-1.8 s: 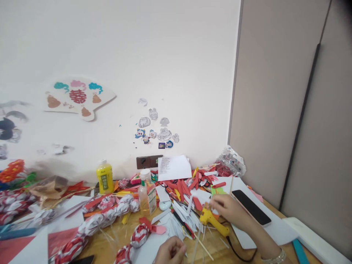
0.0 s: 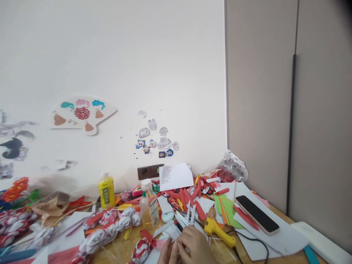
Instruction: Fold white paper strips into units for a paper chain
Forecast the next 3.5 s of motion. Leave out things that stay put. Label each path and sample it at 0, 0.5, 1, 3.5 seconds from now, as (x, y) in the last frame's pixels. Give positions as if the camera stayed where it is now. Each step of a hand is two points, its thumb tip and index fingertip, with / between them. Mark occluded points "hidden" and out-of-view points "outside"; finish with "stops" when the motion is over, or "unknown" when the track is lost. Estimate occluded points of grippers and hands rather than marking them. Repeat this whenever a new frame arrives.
wide white paper strip: (174, 234) (175, 241) (182, 244) (182, 249)
right hand: (180, 244)/(178, 248) (180, 243)/(178, 230) (179, 237)/(183, 240) (178, 237)/(182, 247)

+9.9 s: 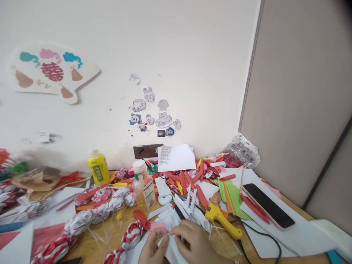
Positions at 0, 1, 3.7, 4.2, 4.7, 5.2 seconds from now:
wide white paper strip: (172, 248) (180, 252) (179, 245) (181, 252) (170, 218) (171, 217)
right hand: (179, 238)/(171, 237) (177, 231)/(176, 235) (177, 232)/(180, 236) (176, 248)/(181, 243) (180, 237)/(169, 233) (173, 240)/(175, 236)

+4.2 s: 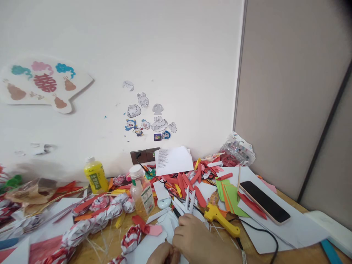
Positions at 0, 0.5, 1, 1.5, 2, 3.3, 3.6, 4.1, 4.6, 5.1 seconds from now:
wide white paper strip: (180, 257) (168, 222) (169, 222) (172, 223) (172, 222) (167, 236) (168, 236) (170, 239) (172, 255) (178, 258)
right hand: (175, 252)/(179, 248) (178, 241)/(167, 238) (171, 245)/(173, 240) (176, 239)/(176, 241) (177, 242)/(173, 238) (181, 252)/(171, 235) (178, 241)/(171, 218) (177, 246)/(167, 231) (176, 243)/(168, 240) (176, 240)/(176, 242)

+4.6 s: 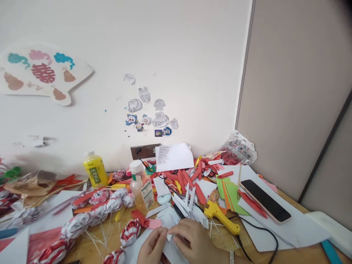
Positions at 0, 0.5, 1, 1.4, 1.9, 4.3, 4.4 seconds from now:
wide white paper strip: (172, 248) (177, 252) (178, 254) (177, 253) (177, 253) (173, 217) (173, 217)
right hand: (176, 237)/(168, 234) (175, 234)/(176, 236) (176, 233)/(176, 240) (175, 234)/(176, 240) (175, 234)/(176, 241) (175, 233)/(175, 237) (176, 232)/(176, 236)

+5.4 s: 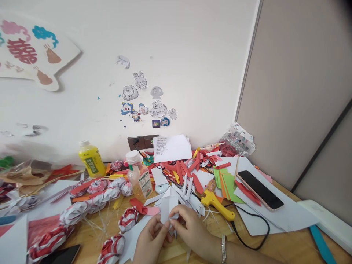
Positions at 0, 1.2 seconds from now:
left hand: (173, 220)/(170, 225) (174, 219)/(173, 235)

